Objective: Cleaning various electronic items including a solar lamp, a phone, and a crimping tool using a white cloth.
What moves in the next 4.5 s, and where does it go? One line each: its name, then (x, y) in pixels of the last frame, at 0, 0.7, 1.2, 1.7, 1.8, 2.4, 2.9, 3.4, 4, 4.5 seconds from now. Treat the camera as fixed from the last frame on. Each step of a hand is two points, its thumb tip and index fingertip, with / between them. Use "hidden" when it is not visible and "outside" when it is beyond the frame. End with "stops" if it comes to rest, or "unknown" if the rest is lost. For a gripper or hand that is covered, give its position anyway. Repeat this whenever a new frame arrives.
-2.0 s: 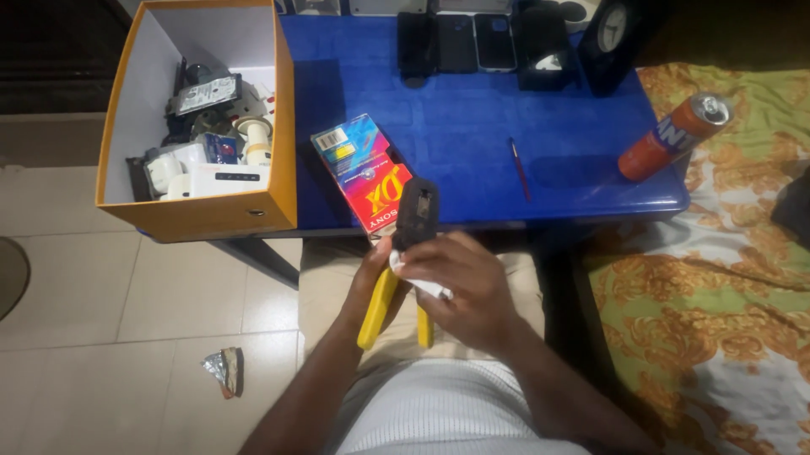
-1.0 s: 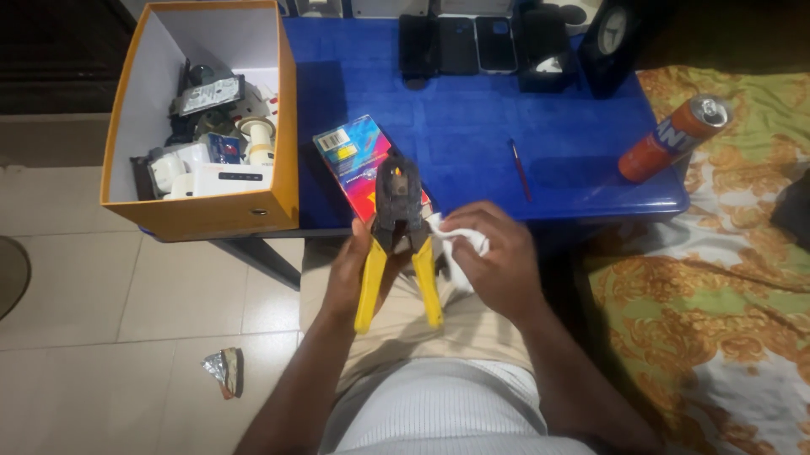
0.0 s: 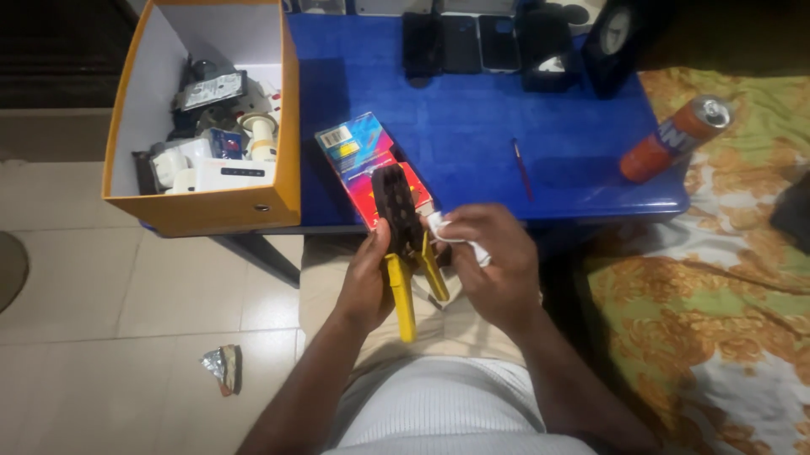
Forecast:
crimping tool with yellow handles: (404, 238) (407, 236) (406, 236) (390, 231) (383, 226) (375, 222) (371, 218) (373, 221) (386, 218) (389, 220)
white cloth: (458, 240) (440, 259) (439, 269) (443, 244) (444, 252) (438, 263) (426, 275) (462, 224) (459, 233) (431, 268)
left hand: (378, 223)/(417, 221) (387, 226)/(425, 220) (386, 232)/(417, 218) (356, 213)/(402, 202) (343, 205)/(392, 192) (332, 205)/(382, 189) (330, 203)/(386, 188) (336, 203)/(377, 185) (363, 202)/(379, 181) (375, 207)/(390, 175)
right hand: (455, 248)/(444, 232) (432, 255)/(427, 236) (426, 244)/(432, 229) (437, 251)/(434, 229) (439, 260)/(432, 242) (423, 268)/(425, 245) (414, 262)/(408, 239) (457, 231)/(455, 213) (462, 251)/(445, 234) (435, 282)/(416, 268)

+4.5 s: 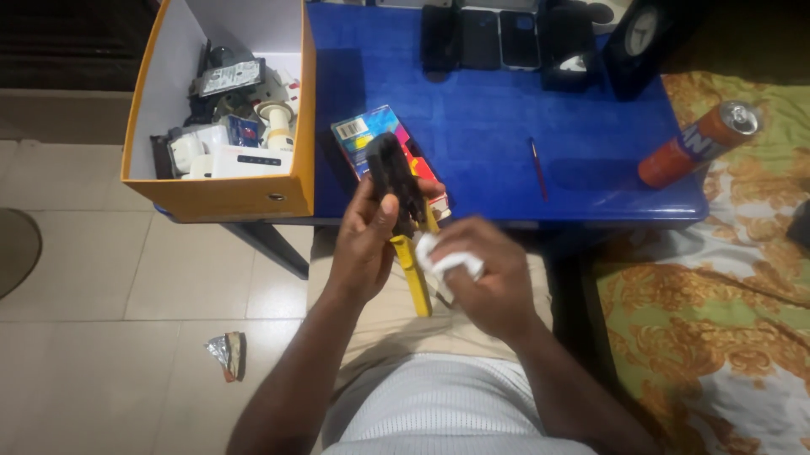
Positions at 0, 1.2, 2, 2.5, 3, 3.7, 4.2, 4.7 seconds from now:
crimping tool with yellow handles: (405, 212) (415, 222) (422, 224) (412, 230) (412, 228) (405, 222) (395, 220) (392, 213)
white cloth: (445, 262) (464, 249) (454, 250) (463, 244) (454, 232) (443, 237) (446, 237) (439, 268)
left hand: (393, 199)/(407, 167) (406, 206)/(420, 183) (424, 220)/(431, 189) (423, 215)/(413, 187) (417, 202)/(408, 190) (406, 190)/(391, 186) (388, 185)/(384, 174) (378, 176)/(377, 163)
right hand: (449, 277)/(430, 261) (470, 246)/(460, 236) (437, 250)/(440, 239) (455, 249)/(453, 228) (449, 252)/(434, 244) (442, 254)/(430, 242) (448, 257)/(434, 247) (434, 251)/(440, 224)

